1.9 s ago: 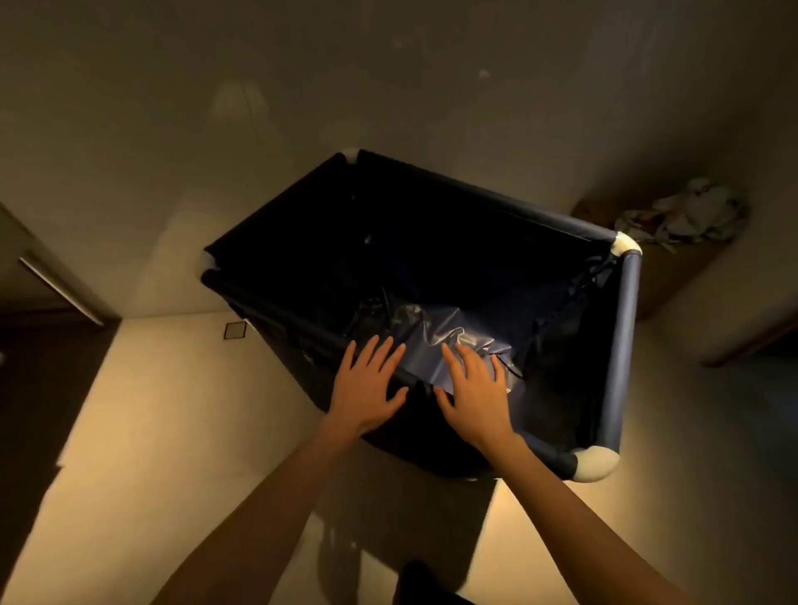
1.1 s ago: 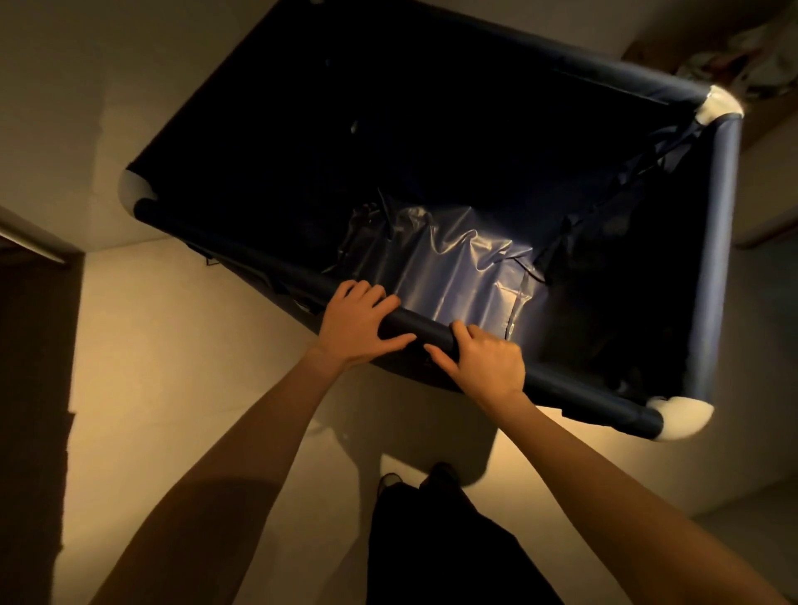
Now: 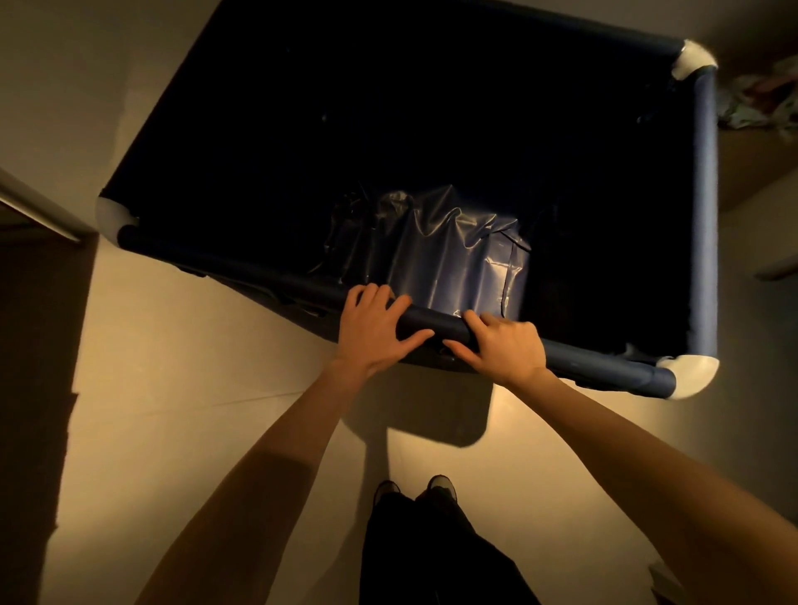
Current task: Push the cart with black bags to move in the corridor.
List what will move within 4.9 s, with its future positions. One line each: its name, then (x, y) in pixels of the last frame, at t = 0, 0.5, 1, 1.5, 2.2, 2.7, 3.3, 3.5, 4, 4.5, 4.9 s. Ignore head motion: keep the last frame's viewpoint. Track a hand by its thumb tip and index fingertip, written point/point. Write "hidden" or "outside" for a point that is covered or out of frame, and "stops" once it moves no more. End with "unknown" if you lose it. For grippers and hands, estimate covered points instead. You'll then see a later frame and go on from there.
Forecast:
navy fabric laundry cart: (424, 193) (407, 162) (426, 147) (463, 133) (429, 130) (366, 145) (340, 139) (347, 130) (385, 133) (421, 168) (439, 200)
left hand: (428, 327)/(401, 307) (431, 282)/(401, 268) (436, 259)/(410, 245) (477, 232)/(445, 216) (450, 228)/(416, 225) (359, 250)/(331, 243) (347, 243)/(318, 239) (361, 226)/(331, 225) (386, 230)/(354, 230) (382, 280)/(354, 268) (387, 316)/(362, 291)
right hand: (448, 341)/(467, 317) (453, 295)/(470, 274) (482, 266)/(498, 251) (533, 238)/(537, 219) (504, 225)/(514, 217) (418, 255)/(434, 236) (403, 238)/(417, 222) (416, 216)/(429, 205) (443, 235)/(451, 211) (442, 294)/(452, 267) (443, 334)/(470, 326)

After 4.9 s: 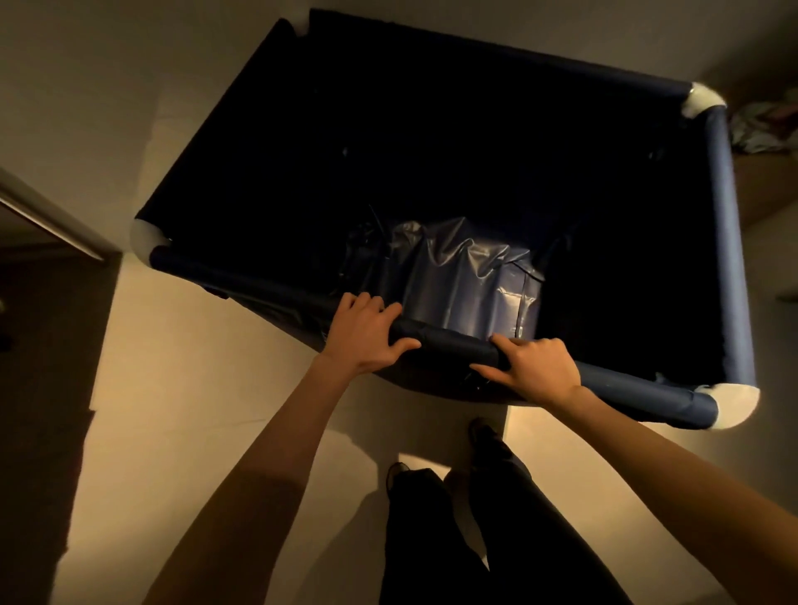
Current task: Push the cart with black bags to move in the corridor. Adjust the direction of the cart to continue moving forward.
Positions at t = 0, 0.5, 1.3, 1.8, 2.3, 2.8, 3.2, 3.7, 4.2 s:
navy fabric laundry cart: (464, 225) (449, 203) (370, 184) (328, 184) (335, 181) (351, 183) (351, 183) (351, 183) (360, 162)
left hand: (418, 339)/(391, 314) (450, 316)/(419, 297) (388, 285)/(356, 280) (343, 277)/(315, 280) (382, 261)/(359, 251) (587, 172)/(542, 174) (563, 128)/(536, 131) (556, 118)/(517, 137) (561, 116)/(537, 151)
right hand: (474, 357)/(499, 349) (512, 320)/(519, 308) (444, 284)/(455, 267) (400, 276)/(412, 256) (454, 229)/(439, 210) (615, 144)/(591, 115) (581, 104)/(553, 84) (547, 106)/(507, 108) (556, 95)/(511, 115)

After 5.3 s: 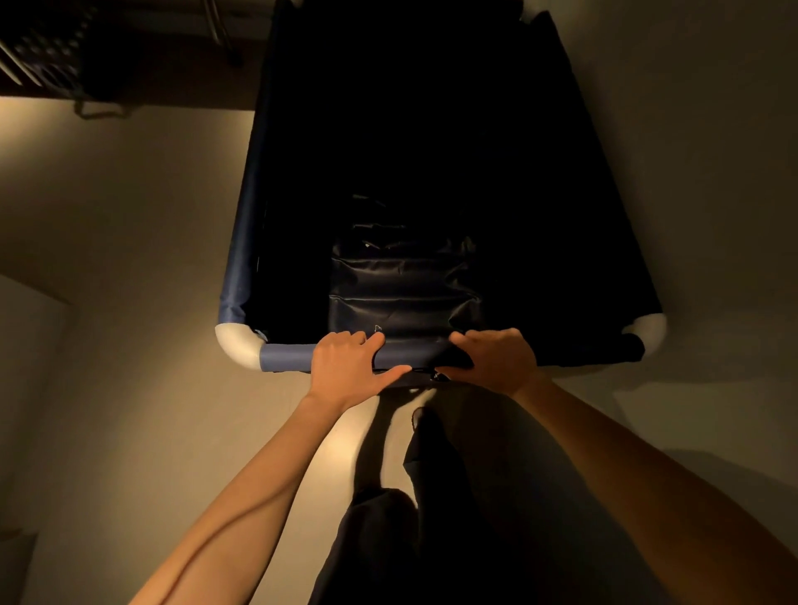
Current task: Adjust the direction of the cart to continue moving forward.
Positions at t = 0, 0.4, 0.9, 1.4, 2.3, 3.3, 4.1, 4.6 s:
navy fabric laundry cart: (421, 197) (427, 171) (427, 138) (407, 125) (323, 216) (345, 330) (364, 218) (356, 151)
left hand: (407, 358)/(374, 341) (429, 309)/(394, 300) (441, 241)/(407, 243) (375, 225)/(347, 221) (134, 364)/(124, 343) outside (340, 409)/(326, 388) (377, 286)/(351, 285)
right hand: (440, 361)/(457, 338) (456, 316)/(468, 295) (462, 250)/(476, 242) (397, 228)/(418, 220) (174, 379)/(210, 361) outside/(339, 586) (400, 409)/(404, 374) (416, 291)/(410, 255)

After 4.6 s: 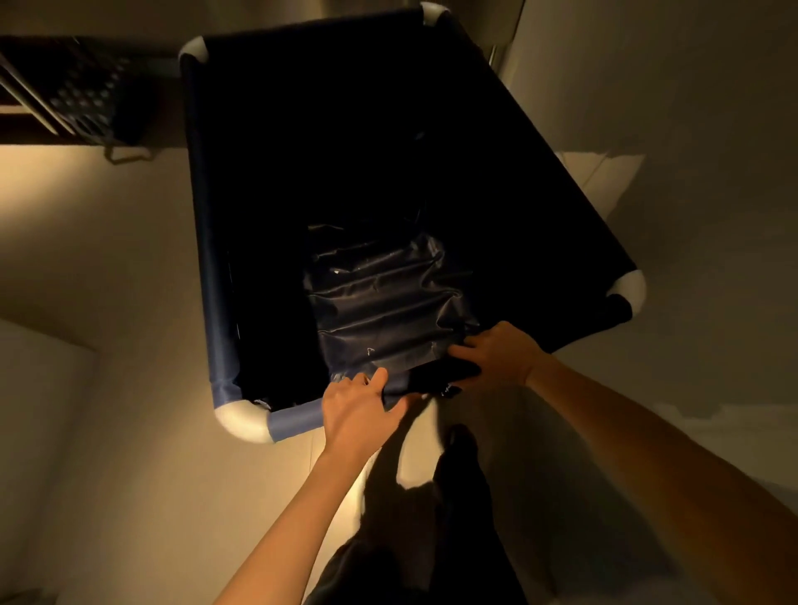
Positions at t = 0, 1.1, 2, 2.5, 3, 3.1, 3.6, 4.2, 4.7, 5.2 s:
navy fabric laundry cart: (380, 215) (380, 149) (380, 329) (407, 298) (417, 204) (413, 184) (390, 115) (359, 51) (360, 27) (358, 26)
left hand: (410, 387)/(380, 379) (387, 297)/(352, 300) (358, 547)/(315, 519) (425, 496)/(379, 479) (468, 364)/(425, 367) (467, 340)/(426, 347) (438, 246)/(404, 262) (425, 141)/(399, 172) (431, 108)/(407, 137) (428, 116)/(401, 144)
right hand: (451, 387)/(446, 350) (446, 291)/(448, 264) (439, 524)/(448, 478) (498, 469)/(497, 429) (521, 333)/(514, 310) (515, 310)/(510, 289) (483, 224)/(475, 210) (458, 145)/(450, 119) (456, 95)/(446, 91) (453, 104)/(444, 99)

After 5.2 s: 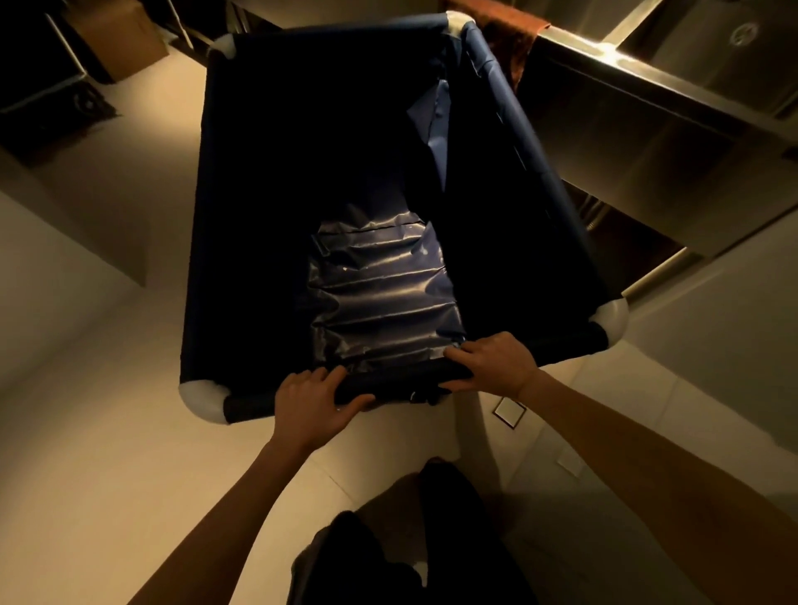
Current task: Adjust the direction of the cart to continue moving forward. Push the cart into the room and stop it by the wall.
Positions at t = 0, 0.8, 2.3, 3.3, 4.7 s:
navy fabric laundry cart: (377, 218) (193, 388) (272, 421) (342, 191) (398, 113)
left hand: (370, 387)/(341, 378) (73, 590)/(100, 515) outside (357, 347)/(328, 352) (455, 245)/(420, 261)
right hand: (440, 376)/(450, 350) (177, 596)/(227, 549) outside (433, 335)/(422, 304) (500, 223)/(486, 208)

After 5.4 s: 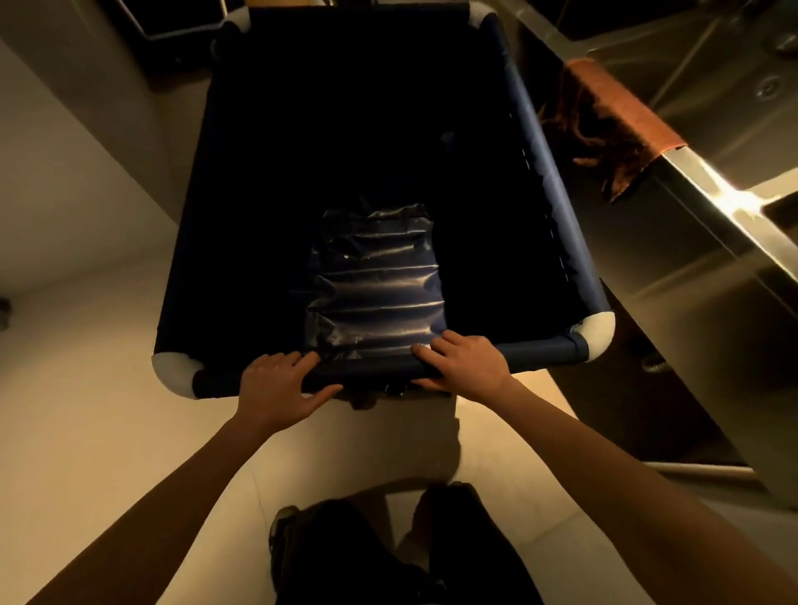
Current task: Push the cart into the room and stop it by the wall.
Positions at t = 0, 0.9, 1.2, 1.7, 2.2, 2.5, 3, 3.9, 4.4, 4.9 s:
navy fabric laundry cart: (374, 205) (251, 276) (302, 275) (362, 210) (378, 124) (363, 90) (345, 30) (314, 37) (289, 105) (348, 161)
left hand: (339, 376)/(310, 361) (183, 441)/(185, 402) (260, 452)/(251, 422) (346, 372)/(319, 361) (373, 257)/(342, 263) (360, 211)/(331, 222) (349, 139)/(324, 156) (296, 147)/(274, 154) (255, 231)/(235, 225) (338, 309)/(303, 304)
right hand: (419, 379)/(420, 344) (280, 444)/(308, 414) (364, 441)/(381, 414) (422, 364)/(434, 338) (432, 254)/(437, 236) (417, 208)/(422, 196) (400, 143)/(404, 137) (365, 147)/(373, 139) (337, 237)/(347, 217) (421, 296)/(426, 278)

